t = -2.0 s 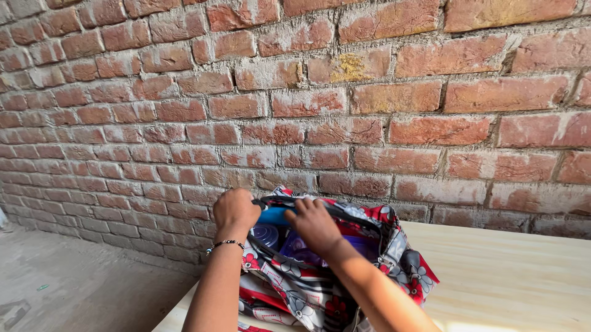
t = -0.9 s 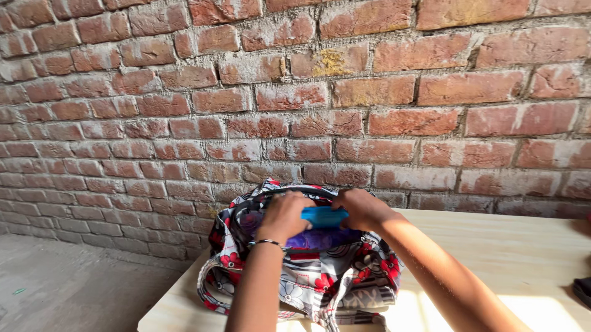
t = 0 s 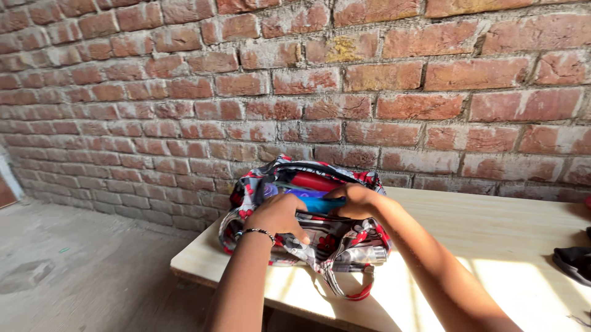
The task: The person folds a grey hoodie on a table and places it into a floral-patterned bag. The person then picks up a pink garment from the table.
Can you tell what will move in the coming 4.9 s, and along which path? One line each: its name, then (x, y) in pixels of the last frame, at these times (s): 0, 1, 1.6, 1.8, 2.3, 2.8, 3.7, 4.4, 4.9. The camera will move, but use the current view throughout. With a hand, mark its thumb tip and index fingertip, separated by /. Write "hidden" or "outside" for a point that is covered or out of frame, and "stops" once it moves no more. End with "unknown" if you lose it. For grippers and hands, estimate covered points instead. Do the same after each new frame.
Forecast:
floral-patterned bag: (307, 221) (302, 226) (314, 227) (318, 226) (295, 216) stops
black cloth: (574, 263) (574, 263) (574, 263) (574, 263) (574, 263) outside (527, 244) (473, 204) (453, 226)
left hand: (303, 242)/(299, 214) (283, 239)/(288, 222) (295, 195)/(296, 195) (313, 192)/(313, 178) (432, 210)/(425, 184) (481, 246)/(466, 218) (439, 204)/(427, 191) (434, 210)/(417, 204) (409, 242)/(405, 218)
right hand: (337, 216)/(326, 198) (328, 222)/(312, 222) (351, 184)/(362, 190) (380, 203)/(388, 201) (519, 231)/(526, 221) outside (451, 221)/(462, 201) (412, 235)/(409, 215) (404, 278)/(405, 249)

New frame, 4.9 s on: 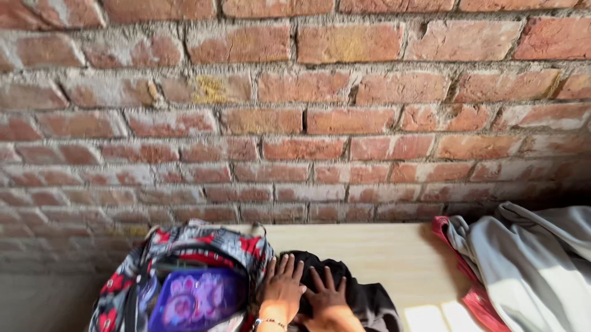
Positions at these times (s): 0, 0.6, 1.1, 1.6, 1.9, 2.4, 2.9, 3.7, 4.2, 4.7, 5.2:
black cloth: (337, 290) (396, 331) outside outside outside outside (405, 328) outside outside outside outside
left hand: (305, 289)/(299, 262) outside/(319, 308) outside/(307, 310) outside/(328, 317) outside/(328, 308) (327, 322)/(321, 292) (348, 331)/(340, 294) outside/(402, 322) outside outside/(553, 308) (459, 295)/(480, 251)
right hand: (302, 326)/(302, 290) outside/(369, 322) outside/(305, 331) outside (465, 329)/(457, 314) outside/(323, 310) (364, 309)/(361, 281) outside outside outside (567, 317)/(578, 292)

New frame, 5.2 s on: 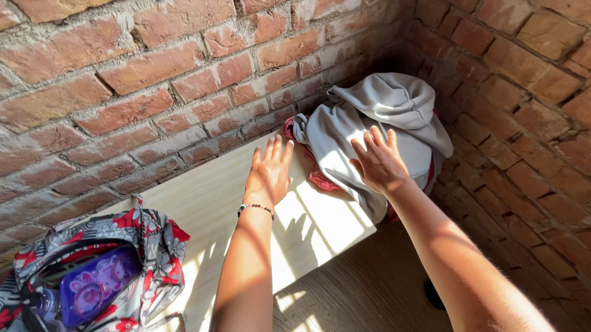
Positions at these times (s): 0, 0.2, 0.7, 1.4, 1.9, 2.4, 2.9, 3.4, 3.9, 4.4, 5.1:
grey hoodie: (374, 129) (374, 129) (374, 129) (366, 133) (360, 127) (334, 120) (325, 99) (309, 101) (222, 104) (209, 98) (191, 25)
left hand: (288, 179)/(289, 139) (281, 162)/(283, 123) (293, 137)/(297, 103) (316, 124)/(321, 91) (338, 75)/(328, 65) (251, 42)/(269, 41) (179, 44)/(178, 64) (256, 50)/(250, 19) (140, 3)/outside (148, 4)/outside outside
right hand: (349, 160)/(354, 139) (343, 149)/(349, 130) (359, 129)/(364, 105) (376, 122)/(383, 105) (337, 39)/(331, 56) (345, 106)/(345, 100) (300, 11)/(299, 12) (246, 31)/(242, 19) (291, 101)/(297, 94) (244, 108)/(243, 69) outside

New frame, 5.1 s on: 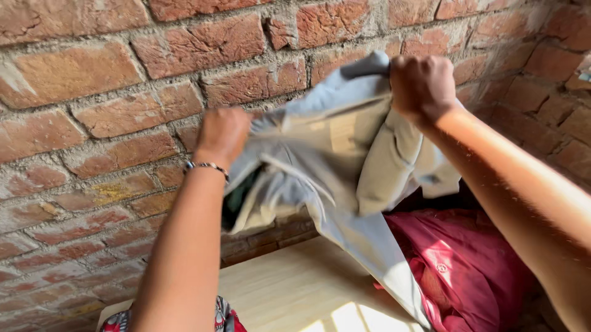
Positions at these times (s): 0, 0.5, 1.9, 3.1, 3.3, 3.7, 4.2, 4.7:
grey hoodie: (328, 161) (315, 257) (323, 312) (321, 304) (325, 300) (328, 296) (299, 287) (303, 294)
left hand: (241, 118)/(239, 121) (231, 262)/(232, 263) (290, 256)/(288, 243) (277, 259)/(271, 246) (275, 266)/(260, 258) (233, 299)/(201, 279) (125, 330)/outside (313, 325)/(309, 300)
right hand: (403, 80)/(409, 76) (345, 254)/(342, 245) (355, 235)/(376, 216) (386, 252)/(393, 249) (382, 230)/(380, 230) (409, 244)/(430, 231) (452, 276)/(461, 280) (441, 267)/(444, 266)

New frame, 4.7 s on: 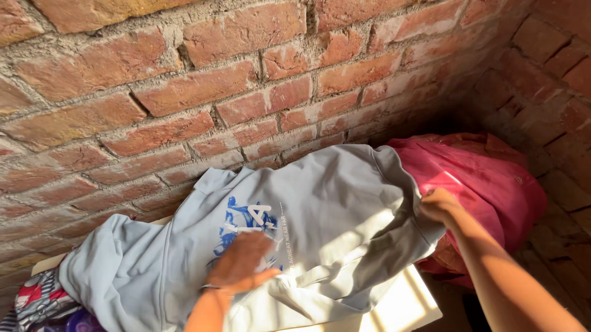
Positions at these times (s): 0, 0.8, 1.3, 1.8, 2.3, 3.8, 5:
grey hoodie: (272, 235) (261, 235) (261, 232) (267, 245) (260, 245) (266, 254) (260, 259)
left hand: (275, 270)/(270, 243) (277, 247)/(274, 245) (283, 252)/(270, 250) (271, 283)/(260, 284) (312, 288)/(304, 268) (200, 307)/(206, 308) (264, 297)/(260, 292)
right hand: (421, 197)/(424, 197) (349, 264)/(355, 257) (357, 256)/(358, 256) (370, 269)/(377, 271) (340, 219)/(333, 218) (447, 261)/(452, 249) (413, 273)/(411, 264)

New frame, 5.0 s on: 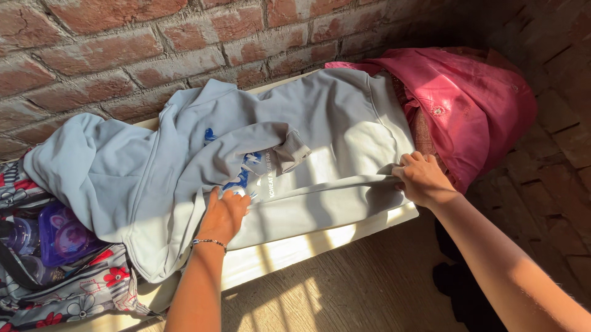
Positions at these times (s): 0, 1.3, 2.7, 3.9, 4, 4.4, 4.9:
grey hoodie: (245, 171) (264, 167) (266, 174) (243, 165) (243, 165) (234, 168) (239, 160)
left hand: (248, 208)/(245, 204) (363, 181)/(359, 181) (350, 197)/(338, 170) (187, 221)/(180, 206) (185, 237)/(173, 215) (158, 219)/(142, 236) (152, 210)/(141, 220)
right hand: (396, 185)/(395, 177) (432, 171)/(422, 156) (356, 203)/(362, 169) (190, 217)/(190, 203) (196, 205)/(200, 198) (208, 205)/(222, 192) (235, 171)/(243, 160)

